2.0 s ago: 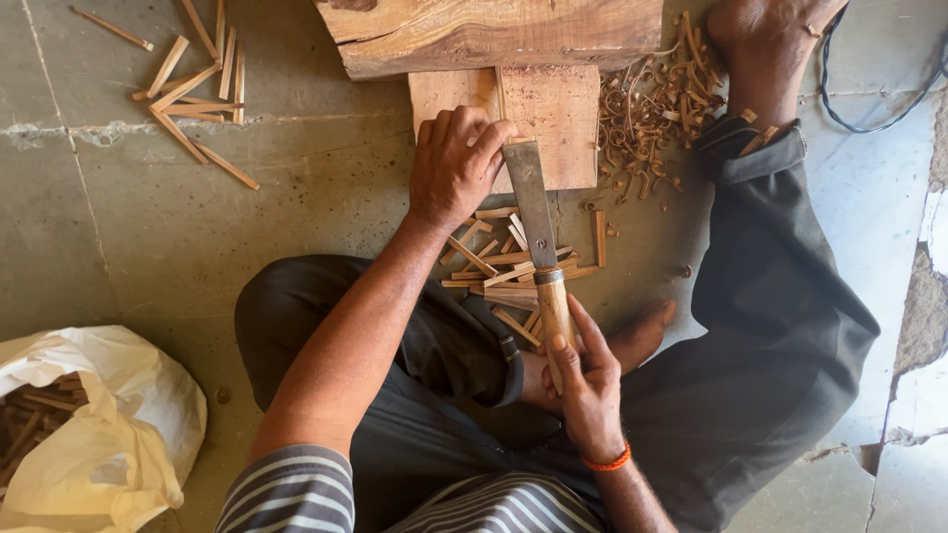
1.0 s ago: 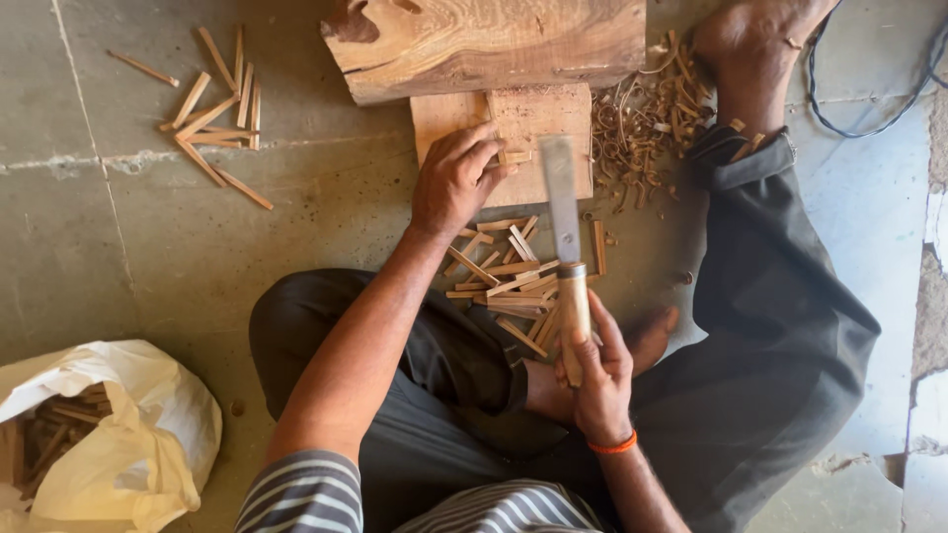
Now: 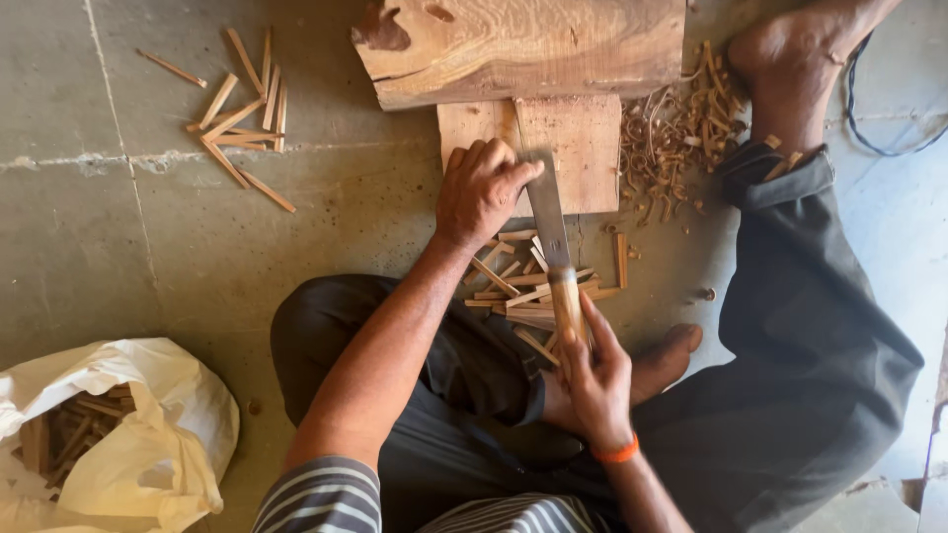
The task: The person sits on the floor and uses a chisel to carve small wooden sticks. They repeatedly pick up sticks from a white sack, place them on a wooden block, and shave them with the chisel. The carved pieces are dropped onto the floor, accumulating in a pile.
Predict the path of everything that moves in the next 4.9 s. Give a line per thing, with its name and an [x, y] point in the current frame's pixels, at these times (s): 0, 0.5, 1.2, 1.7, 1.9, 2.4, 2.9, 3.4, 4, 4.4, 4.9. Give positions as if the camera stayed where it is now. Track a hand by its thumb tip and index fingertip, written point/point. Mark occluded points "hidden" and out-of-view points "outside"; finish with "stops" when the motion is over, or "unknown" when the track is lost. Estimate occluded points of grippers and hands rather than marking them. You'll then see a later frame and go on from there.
wooden-handled chisel: [560, 269] [620, 285] [574, 301] [573, 300] [574, 299] [571, 294] [553, 227] [632, 268] [576, 294] [555, 225] [600, 293]
left hand: [521, 175]/[535, 173] [540, 189]/[541, 170] [529, 184]/[538, 152] [529, 185]/[533, 167] [530, 184]/[533, 171] [528, 170]/[532, 182] [528, 178]/[537, 173] [537, 190]/[537, 159] [529, 173]/[541, 176] [531, 176]/[542, 169] [498, 143]/[494, 129]
right hand: [567, 334]/[579, 295] [619, 353]/[629, 315] [581, 372]/[596, 331] [579, 371]/[596, 330] [578, 371]/[596, 331] [578, 358]/[593, 317] [558, 296]/[577, 259] [637, 344]/[642, 301] [584, 367]/[598, 327] [558, 287]/[573, 250] [606, 360]/[617, 321]

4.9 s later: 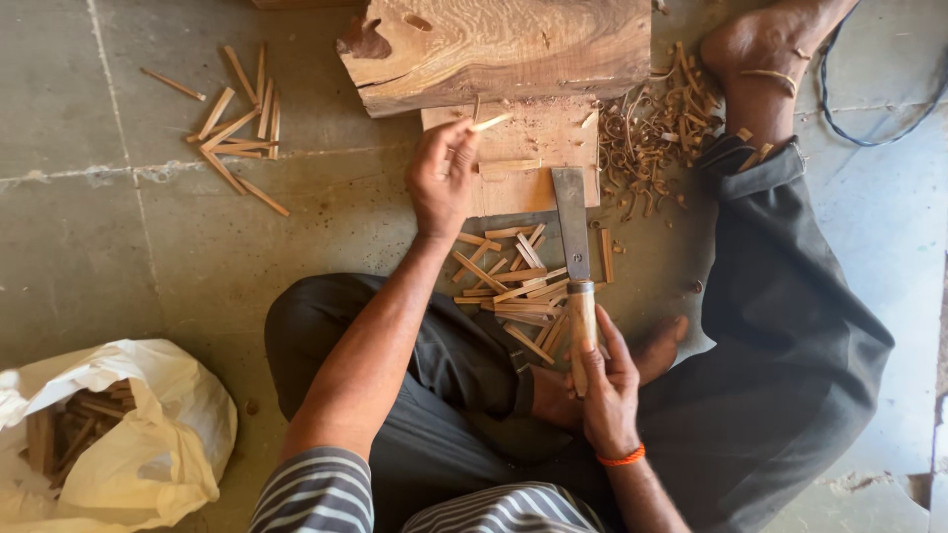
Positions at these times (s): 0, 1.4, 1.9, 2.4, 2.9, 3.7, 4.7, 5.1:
wooden-handled chisel: [579, 281] [553, 264] [542, 259] [523, 219] [568, 241] [521, 223] [561, 278] [563, 270]
small wooden stick: [487, 124] [495, 133] [500, 132] [498, 137] [495, 143] hidden [450, 130] [196, 168]
left hand: [473, 139]/[469, 126] [511, 182]/[512, 138] [507, 185]/[508, 156] [502, 173]/[507, 155] [510, 181]/[506, 154] [498, 177]/[503, 163] [426, 131]/[425, 123] [424, 145]/[413, 128]
right hand: [586, 345]/[597, 308] [561, 327]/[577, 290] [548, 320]/[564, 283] [525, 273]/[544, 240] [568, 299]/[574, 265] [531, 284]/[543, 249] [566, 334]/[570, 299] [567, 330]/[574, 295]

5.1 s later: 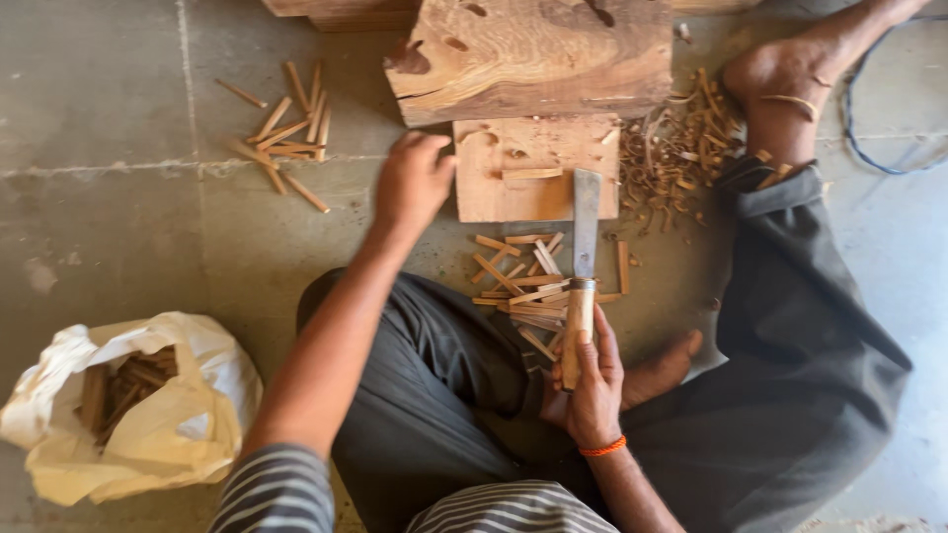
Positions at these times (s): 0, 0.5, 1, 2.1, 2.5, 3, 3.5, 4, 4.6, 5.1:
wooden-handled chisel: [582, 280] [581, 300] [711, 295] [706, 298] [705, 294] [694, 295] [662, 291] [606, 288] [596, 296] [580, 261]
small wooden stick: hidden hidden hidden hidden [587, 284] [552, 247] [538, 167] [550, 151] [551, 157] [547, 145]
left hand: [454, 158]/[444, 142] [612, 141]/[617, 137] [629, 162]/[627, 162] [588, 311]/[582, 300] [587, 290]/[582, 289] [543, 240]/[545, 248] [537, 158]/[528, 155] [555, 196]/[549, 160] [554, 199]/[551, 164] [552, 193]/[560, 181]
right hand: [585, 339]/[593, 306] [580, 357]/[586, 325] [691, 353]/[698, 322] [694, 354]/[694, 321] [691, 352]/[691, 321] [683, 350]/[685, 318] [655, 351]/[661, 317] [607, 353]/[625, 317] [602, 360]/[617, 323] [582, 322]/[597, 287]

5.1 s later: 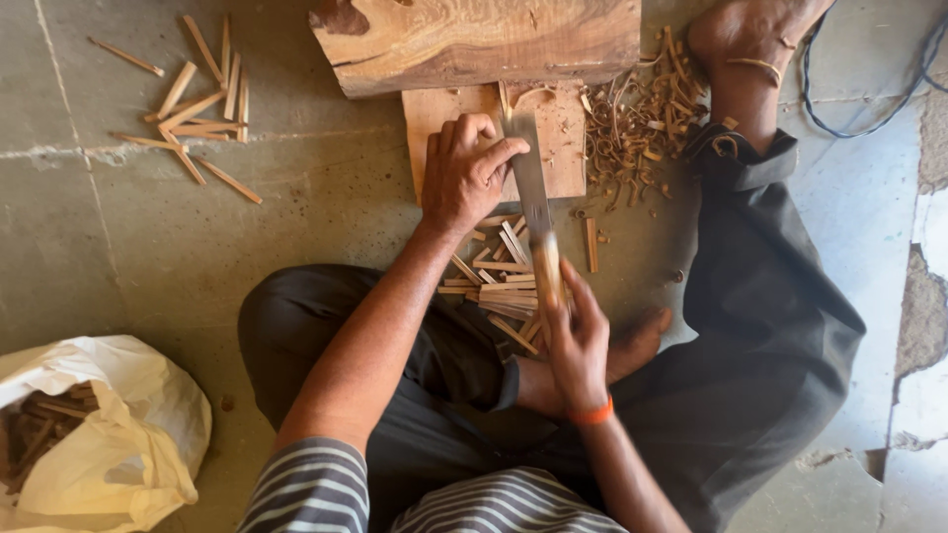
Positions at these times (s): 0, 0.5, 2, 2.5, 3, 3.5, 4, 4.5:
wooden-handled chisel: [542, 237] [535, 232] [529, 195] [563, 223] [561, 269] [551, 277] [551, 277] [536, 272]
left hand: [511, 162]/[520, 149] [509, 166]/[521, 151] [508, 157]/[519, 143] [510, 162]/[511, 132] [508, 165]/[505, 132] [502, 162]/[509, 131] [502, 164]/[507, 132] [500, 157]/[515, 148]
right hand: [547, 302]/[560, 264] [539, 296]/[552, 260] [539, 264]/[552, 229] [571, 289]/[573, 257] [572, 339]/[581, 299] [566, 341]/[573, 304] [562, 342]/[573, 306] [542, 336]/[555, 299]

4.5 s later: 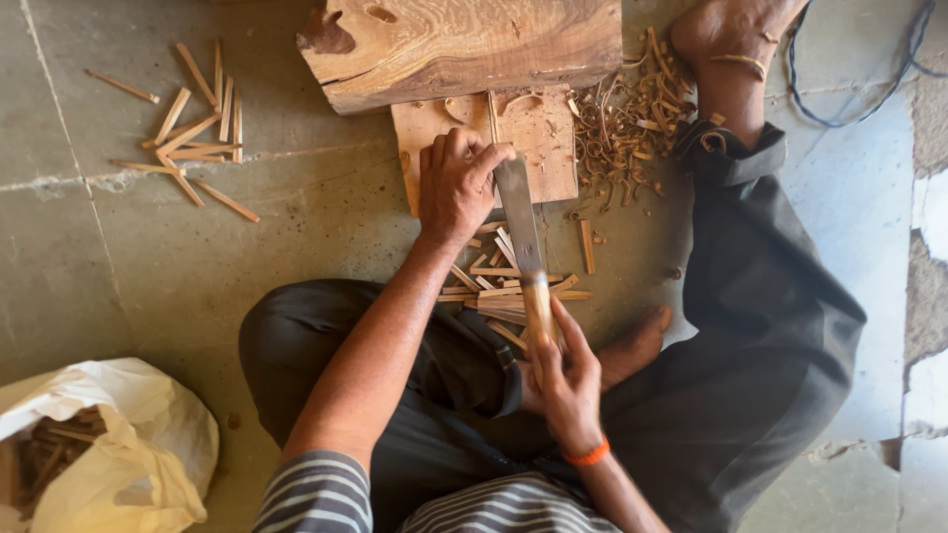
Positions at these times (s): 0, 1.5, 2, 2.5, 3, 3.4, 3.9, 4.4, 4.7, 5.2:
wooden-handled chisel: [532, 275] [547, 281] [529, 255] [522, 227] [568, 254] [547, 276] [524, 203] [519, 207] [585, 230] [548, 272]
left hand: [490, 162]/[504, 153] [495, 167]/[497, 141] [497, 161]/[504, 156] [497, 165]/[505, 156] [511, 168]/[501, 142] [498, 167]/[500, 134] [499, 157]/[506, 149] [495, 166]/[508, 144] [511, 165]/[503, 129] [497, 163]/[500, 131]
right hand: [541, 340]/[553, 302] [563, 347]/[572, 309] [533, 320]/[548, 278] [526, 284]/[541, 249] [574, 324]/[588, 284] [561, 342]/[569, 304] [528, 267]/[543, 231] [527, 264]/[539, 226] [586, 297]/[598, 259] [560, 337]/[570, 299]

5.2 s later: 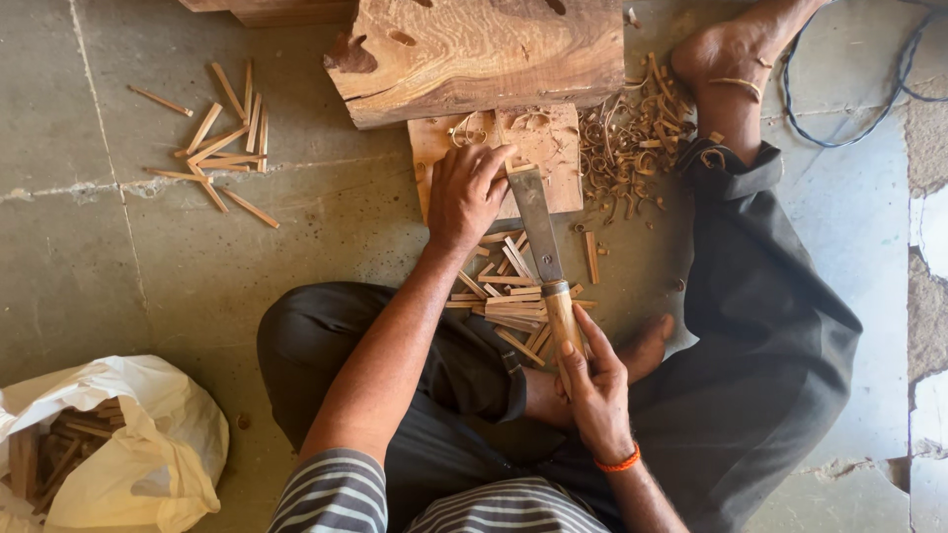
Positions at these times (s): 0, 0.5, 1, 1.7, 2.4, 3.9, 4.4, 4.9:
wooden-handled chisel: [554, 283] [527, 218] [530, 230] [566, 276] [522, 223] [551, 292] [561, 297] [586, 292]
small wooden stick: [499, 139] hidden hidden [504, 137] hidden [286, 150] stops
left hand: [505, 179]/[507, 149] [506, 175]/[517, 169] [505, 177]/[517, 168] [515, 180]/[511, 153] [506, 178]/[514, 163] [363, 166]/[343, 157] [534, 131]/[543, 130] [477, 218]/[472, 221]
right hand: [567, 345]/[576, 309] [530, 279]/[544, 242] [534, 288]/[547, 251] [574, 340]/[586, 300] [525, 276]/[540, 242] [556, 347]/[564, 313] [570, 356]/[573, 321] [606, 345]/[600, 317]

